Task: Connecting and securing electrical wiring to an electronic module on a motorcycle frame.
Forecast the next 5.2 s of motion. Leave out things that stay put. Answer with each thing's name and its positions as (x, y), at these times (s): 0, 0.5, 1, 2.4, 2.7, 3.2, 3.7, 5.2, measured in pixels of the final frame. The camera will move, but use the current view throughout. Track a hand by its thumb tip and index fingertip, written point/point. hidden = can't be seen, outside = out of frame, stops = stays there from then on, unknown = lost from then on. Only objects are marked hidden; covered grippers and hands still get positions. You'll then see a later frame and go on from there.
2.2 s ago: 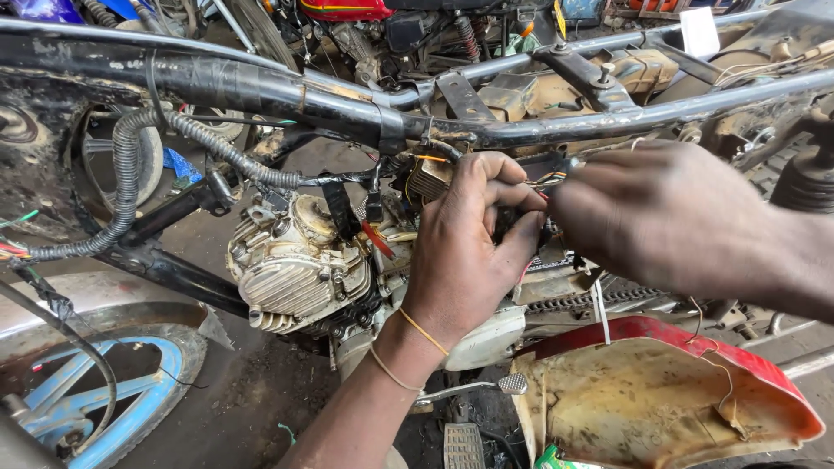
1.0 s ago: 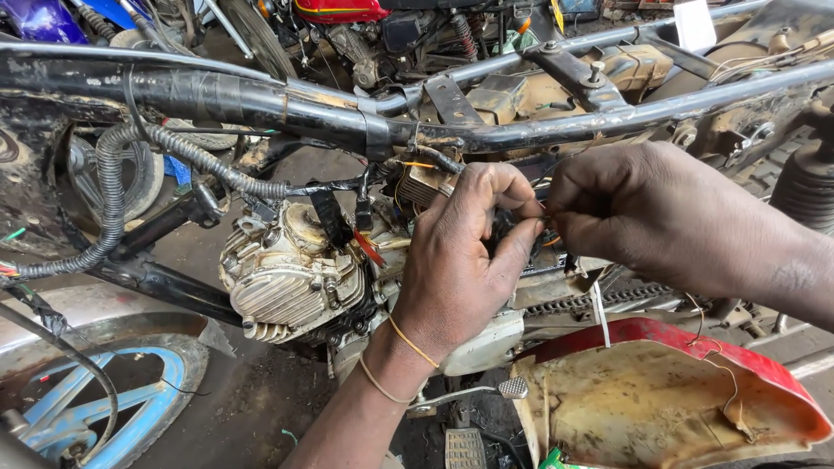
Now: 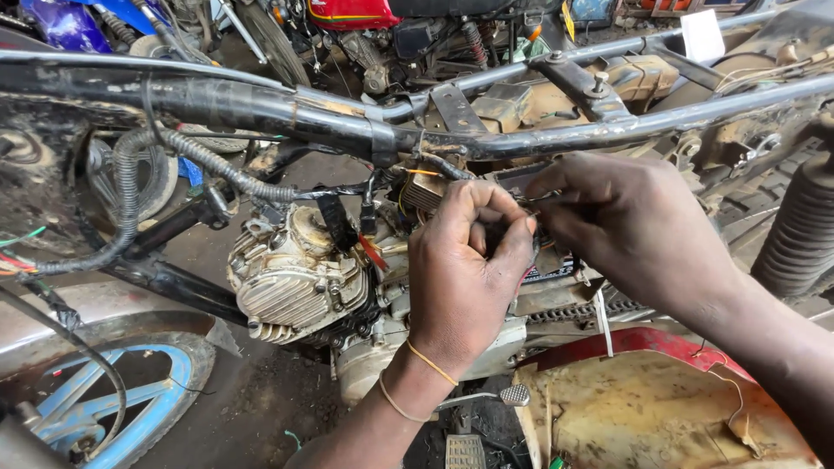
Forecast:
thin dark wire with bare end: (553, 198) (556, 135) (561, 138) (562, 144) (564, 144) (561, 141) (564, 155) (554, 147)
bundle of multicoloured wires: (536, 232) (559, 219) (559, 214) (546, 230) (539, 232) (538, 220) (528, 223) (527, 233)
left hand: (525, 220)/(514, 225) (528, 205)/(520, 213) (529, 203)/(531, 172) (531, 204)/(543, 190) (518, 203)/(529, 201) (521, 196)/(530, 185) (521, 196)/(528, 194) (520, 193)/(512, 200)
right hand: (540, 218)/(525, 198) (545, 192)/(547, 210) (551, 195)/(558, 212) (556, 210)/(554, 210) (539, 221)/(547, 221) (557, 198)/(572, 207) (547, 215)/(560, 223) (534, 216)/(538, 220)

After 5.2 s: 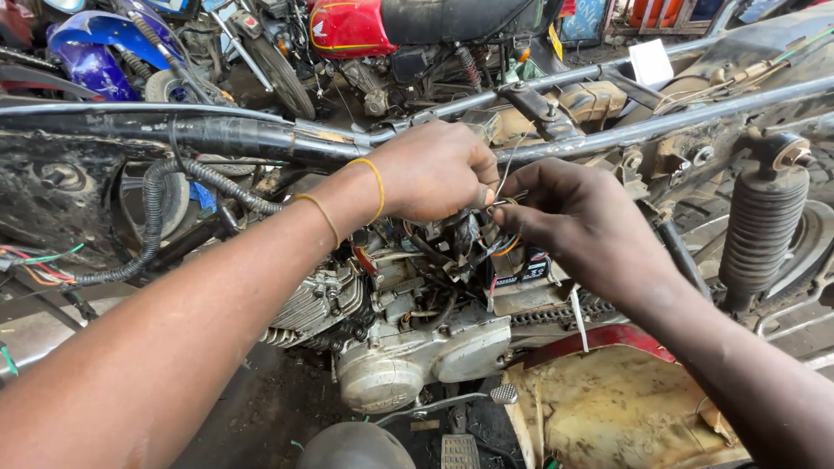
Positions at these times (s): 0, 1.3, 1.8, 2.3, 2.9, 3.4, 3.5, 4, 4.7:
thin dark wire with bare end: (511, 159) hidden (503, 174) hidden hidden (514, 169) (514, 174) (525, 168) (521, 158)
bundle of multicoloured wires: (493, 232) (493, 237) (488, 241) (499, 242) (500, 238) (505, 225) (504, 227) (502, 226) (505, 220)
left hand: (486, 199)/(482, 205) (474, 205)/(475, 200) (464, 208)/(478, 192) (483, 196)/(474, 186) (480, 197)/(478, 198) (469, 198)/(478, 209) (463, 200)/(477, 210) (486, 187)/(493, 177) (488, 188)/(490, 190)
right hand: (495, 217)/(500, 220) (506, 206)/(524, 215) (503, 208)/(524, 211) (509, 209)/(531, 217) (503, 210)/(514, 215) (502, 206)/(481, 201) (503, 206)/(490, 210) (504, 205)/(497, 197) (511, 199)/(499, 200)

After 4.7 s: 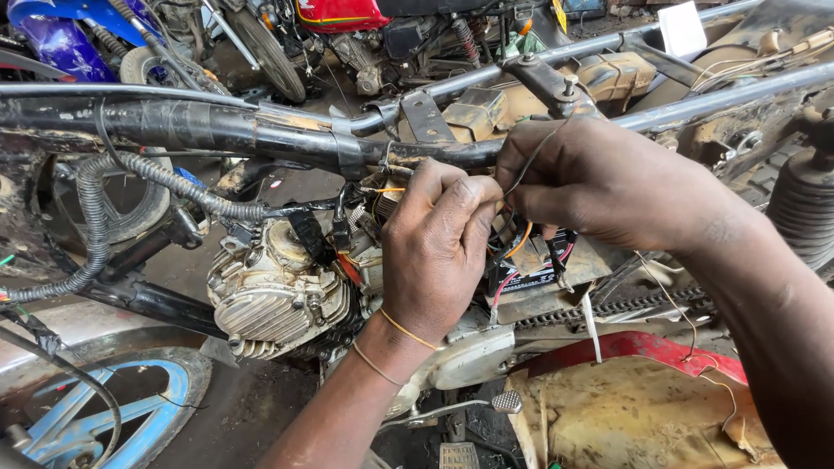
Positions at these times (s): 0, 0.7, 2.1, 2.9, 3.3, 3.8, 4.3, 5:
thin dark wire with bare end: (534, 156) (522, 171) (511, 160) (518, 159) (507, 164) (516, 157) (510, 138) (506, 158)
bundle of multicoloured wires: (513, 232) (513, 238) (494, 255) (488, 265) (502, 242) (507, 243) (515, 241) (494, 254)
left hand: (493, 194)/(497, 197) (487, 206)/(497, 192) (479, 211)/(482, 207) (475, 209)/(482, 211) (465, 209)/(479, 212) (478, 223)/(484, 212) (482, 213)/(483, 207) (472, 213)/(474, 215)
right hand: (520, 204)/(506, 206) (527, 200)/(512, 203) (519, 214)/(518, 237) (504, 234)/(496, 234) (524, 208)/(516, 216) (490, 202)/(520, 226) (500, 210)/(516, 225) (501, 223)/(510, 213)

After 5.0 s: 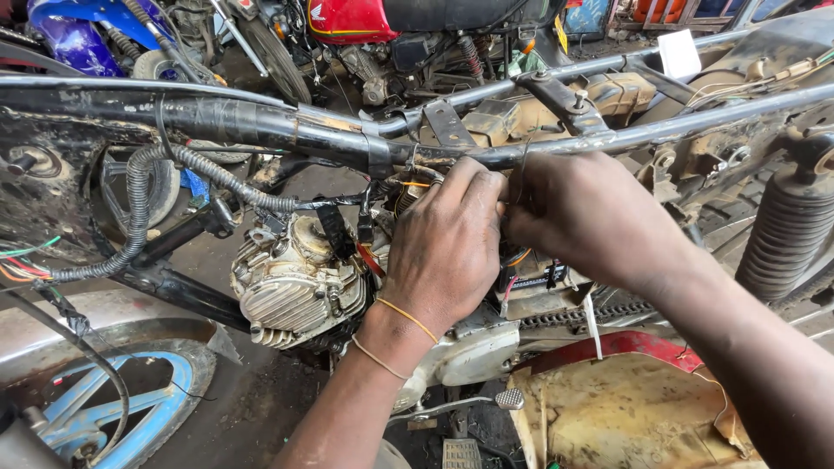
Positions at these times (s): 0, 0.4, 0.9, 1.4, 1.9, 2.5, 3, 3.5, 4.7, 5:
thin dark wire with bare end: (525, 159) (533, 188) (543, 222) (552, 256) (547, 245) (538, 266) (549, 246) (513, 205) (506, 196) (504, 194)
bundle of multicoloured wires: (511, 245) (492, 238) (488, 237) (489, 243) (492, 235) (489, 238) (506, 258) (502, 232) (496, 219) (486, 234)
left hand: (494, 206)/(496, 208) (488, 191)/(490, 205) (501, 201)/(513, 204) (476, 206)/(480, 204) (503, 187)/(502, 203) (503, 195)/(488, 213) (503, 193)/(498, 200) (480, 213)/(488, 196) (468, 208)/(484, 196) (483, 185)/(496, 201)
right hand: (517, 219)/(525, 210) (511, 200)/(535, 212) (513, 205)/(531, 218) (524, 211)/(531, 236) (520, 211)/(531, 231) (517, 219)/(524, 237) (519, 217)/(529, 236) (514, 223)/(545, 227) (494, 197)/(536, 201) (503, 192)/(529, 208)

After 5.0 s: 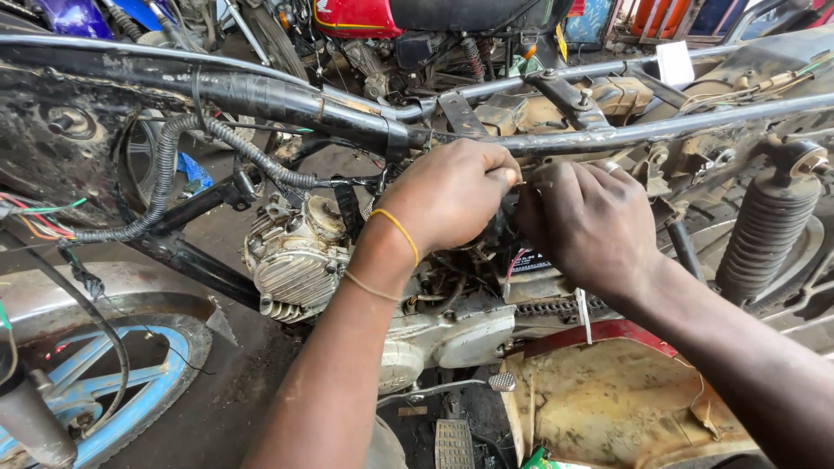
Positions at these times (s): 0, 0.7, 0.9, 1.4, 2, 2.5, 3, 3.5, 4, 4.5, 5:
thin dark wire with bare end: (525, 184) (543, 206) (533, 223) (530, 217) (538, 162) (566, 162) (573, 149) (589, 152) (554, 189) (536, 158) (535, 165)
bundle of multicoloured wires: (506, 221) (512, 227) (519, 227) (521, 227) (539, 223) (535, 218) (538, 215) (540, 213) (524, 228) (535, 218) (539, 218)
left hand: (507, 174)/(516, 190) (514, 196)/(524, 203) (514, 193)/(525, 196) (508, 201)/(524, 195) (527, 192)/(525, 190) (516, 200)/(524, 183) (520, 188)/(523, 186) (528, 190)/(527, 168) (519, 188)/(522, 197) (524, 189)/(525, 190) (537, 187)/(542, 187)
right hand: (524, 182)/(548, 198) (531, 200)/(564, 216) (536, 210)/(556, 209) (536, 203)/(550, 204) (546, 195)/(534, 201) (538, 177)/(549, 201) (539, 165)/(562, 196) (552, 171)/(560, 192) (523, 193)/(535, 208) (548, 217)/(550, 214) (585, 231)/(562, 207)

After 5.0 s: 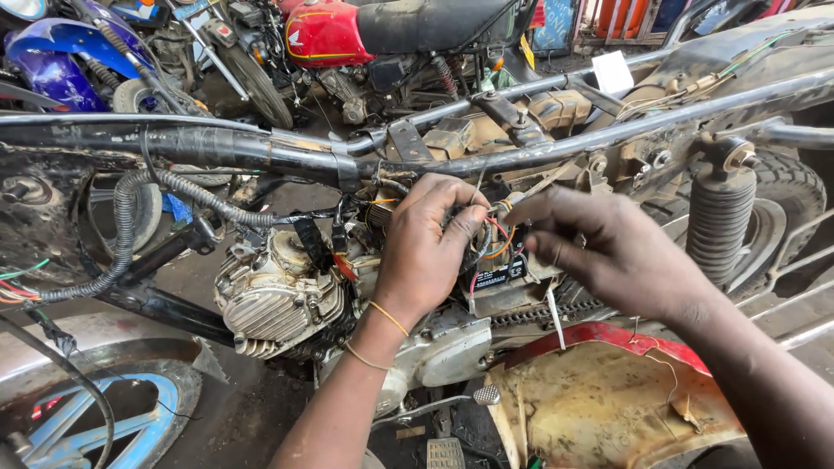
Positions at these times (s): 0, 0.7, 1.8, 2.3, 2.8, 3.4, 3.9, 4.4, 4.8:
bundle of multicoloured wires: (491, 234) (484, 232) (484, 232) (484, 232) (484, 232) (486, 226) (468, 231) (479, 233) (489, 230)
left hand: (478, 207)/(483, 207) (461, 286)/(456, 303) (495, 321)/(507, 288) (499, 402)/(464, 419) (478, 308)/(478, 264) (493, 229)/(467, 187) (461, 248)/(447, 164) (456, 234)/(467, 218) (478, 242)/(482, 223)
right hand: (527, 245)/(505, 224) (523, 263)/(545, 250) (536, 257)/(548, 246) (541, 254)/(547, 242) (537, 257)/(544, 252) (485, 323)/(489, 319) (481, 376)/(455, 314) (514, 297)/(479, 283) (504, 258)/(497, 244)

